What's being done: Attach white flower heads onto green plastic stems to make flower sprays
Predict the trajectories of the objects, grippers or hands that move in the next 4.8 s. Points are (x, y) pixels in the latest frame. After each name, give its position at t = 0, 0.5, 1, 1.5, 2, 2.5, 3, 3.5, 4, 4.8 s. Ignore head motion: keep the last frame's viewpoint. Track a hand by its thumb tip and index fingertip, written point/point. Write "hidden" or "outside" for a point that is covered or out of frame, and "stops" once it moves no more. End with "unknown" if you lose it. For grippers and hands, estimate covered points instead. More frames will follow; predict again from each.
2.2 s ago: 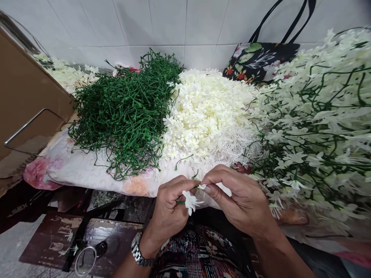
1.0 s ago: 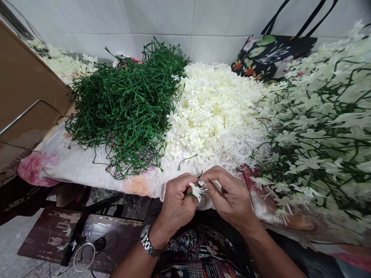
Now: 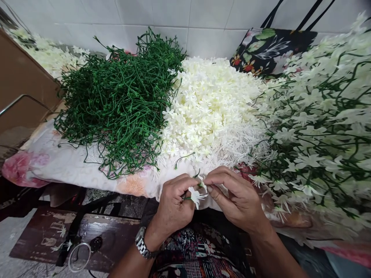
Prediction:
left hand: (190, 193)/(204, 193) (186, 202)/(206, 195) (188, 197)/(202, 197) (188, 198)/(202, 197) (190, 199)/(203, 199) (190, 198)/(202, 198) (187, 201)/(203, 197) (189, 201)/(203, 197) (189, 202)/(200, 201) (192, 188)/(196, 190)

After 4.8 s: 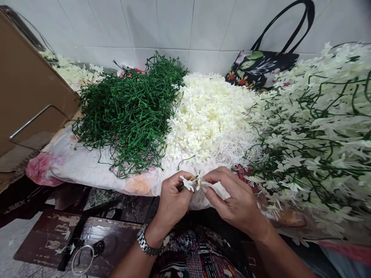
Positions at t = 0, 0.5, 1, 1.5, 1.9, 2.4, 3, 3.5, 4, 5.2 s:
green stem with white flowers: (192, 183) (191, 182) (193, 182) (194, 180) (191, 183) (208, 187) (212, 183) hidden hidden hidden
green plastic stem: (185, 160) (185, 160) (185, 160) (185, 160) (185, 160) (185, 160) (185, 160) (185, 160) (188, 159) (179, 182)
left hand: (192, 185)/(196, 187) (190, 188)/(196, 187) (186, 191)/(197, 184) (187, 188)/(195, 181) (198, 187)/(199, 183) (211, 190)/(215, 193) (211, 189)/(214, 179) (200, 181)/(202, 173) (181, 170)/(191, 168) (182, 170)/(193, 170)
right hand: (207, 184)/(203, 185) (206, 183)/(199, 187) (205, 178)/(201, 184) (204, 177)/(199, 183) (224, 185)/(221, 185) (224, 186)/(219, 191) (233, 184)/(227, 190) outside (235, 182)/(225, 176) (209, 194)/(202, 191)

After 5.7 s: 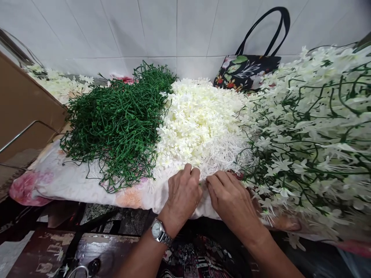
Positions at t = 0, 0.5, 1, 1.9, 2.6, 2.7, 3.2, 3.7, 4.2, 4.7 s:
green plastic stem: (200, 182) (181, 196) (178, 193) (173, 198) (170, 198) (172, 201) (180, 199) (189, 198) (193, 198) (188, 197)
white flower head: hidden (189, 191) (189, 191) (189, 190) (190, 194) (191, 197) (197, 195) (196, 202) (196, 196) (192, 193)
left hand: (188, 181)/(197, 181) (179, 189)/(187, 189) (182, 188)/(184, 195) (187, 190)/(187, 195) (185, 193)/(186, 194) (185, 194)/(187, 196) (186, 199)/(195, 197) (186, 200)/(198, 193) (187, 202)/(199, 199) (183, 193)/(187, 202)
right hand: (211, 181)/(209, 187) (204, 191)/(199, 193) (209, 192)/(208, 198) (200, 190)/(194, 194) (192, 203)/(192, 182) (191, 203)/(190, 184) (202, 196)/(200, 199) (203, 202)/(202, 207) (203, 197)/(199, 201) (197, 193)/(194, 198)

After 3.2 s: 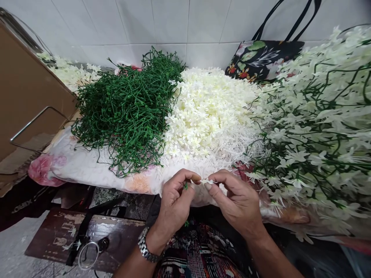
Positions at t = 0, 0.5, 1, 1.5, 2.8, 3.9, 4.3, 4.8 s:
green plastic stem: (186, 186) (195, 186) (199, 186) (195, 184) (194, 185) (184, 185) (176, 181) (185, 161)
left hand: (193, 185)/(202, 184) (193, 186)/(205, 180) (194, 188)/(206, 187) (190, 181)/(194, 188) (191, 183)/(196, 189) (191, 186)/(184, 184) (187, 181)/(183, 183) (183, 164)/(188, 160)
right hand: (210, 183)/(207, 185) (211, 187)/(210, 192) (211, 183)/(207, 188) (205, 180)/(201, 185) (206, 182)/(200, 189) (206, 196)/(197, 200) (206, 176)/(198, 170) (209, 160)/(205, 166)

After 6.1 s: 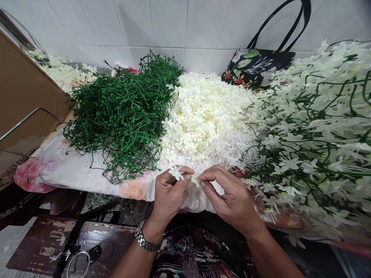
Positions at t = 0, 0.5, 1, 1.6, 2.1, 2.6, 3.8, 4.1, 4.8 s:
green plastic stem: (172, 178) (174, 177) (175, 182) (174, 185) (173, 186) (183, 192) (185, 188) (186, 188) (181, 184)
white flower head: (176, 173) (171, 170) (179, 176) (178, 178) (177, 179) (177, 184) (179, 183) (181, 182) (183, 179)
white flower head: (195, 179) (193, 180) (196, 185) (197, 183) (200, 187) (207, 195) (202, 191) (201, 189) (195, 183)
left hand: (191, 175)/(190, 176) (194, 181)/(186, 179) (193, 182)/(182, 187) (194, 184)/(187, 185) (186, 182)/(192, 188) (195, 189)/(194, 193) (196, 187)/(193, 191) (193, 186)/(193, 192) (192, 183)/(188, 192)
right hand: (206, 181)/(200, 182) (204, 182)/(194, 188) (204, 182)/(196, 187) (198, 190)/(194, 176) (207, 186)/(204, 190) (212, 193)/(211, 197) (210, 191)/(205, 196) (207, 188)/(202, 194) (200, 182)/(196, 189)

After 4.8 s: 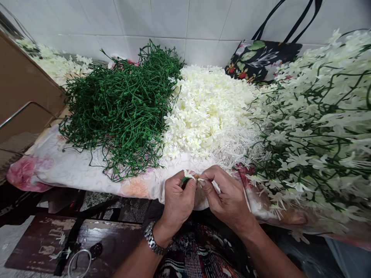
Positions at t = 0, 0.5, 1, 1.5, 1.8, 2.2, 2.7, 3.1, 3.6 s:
green plastic stem: (185, 181) (184, 176) (184, 175) (183, 180) (184, 180) (186, 183) (190, 187) (191, 183) (193, 182)
white flower head: (188, 176) (181, 171) (181, 171) (186, 174) (187, 175) (188, 177) (193, 180) (194, 178) (195, 177)
left hand: (197, 181)/(193, 190) (200, 177)/(194, 178) (198, 174)/(193, 178) (194, 177)/(189, 187) (193, 177)/(189, 187) (194, 180)/(198, 187) (194, 183)/(199, 190) (193, 183)/(193, 194) (195, 182)/(193, 191)
right hand: (206, 179)/(202, 187) (204, 182)/(200, 176) (209, 175)/(203, 174) (206, 175)/(203, 181) (205, 176)/(203, 183) (212, 180)/(208, 181) (211, 180)/(209, 185) (209, 178)/(207, 185) (208, 177)/(204, 184)

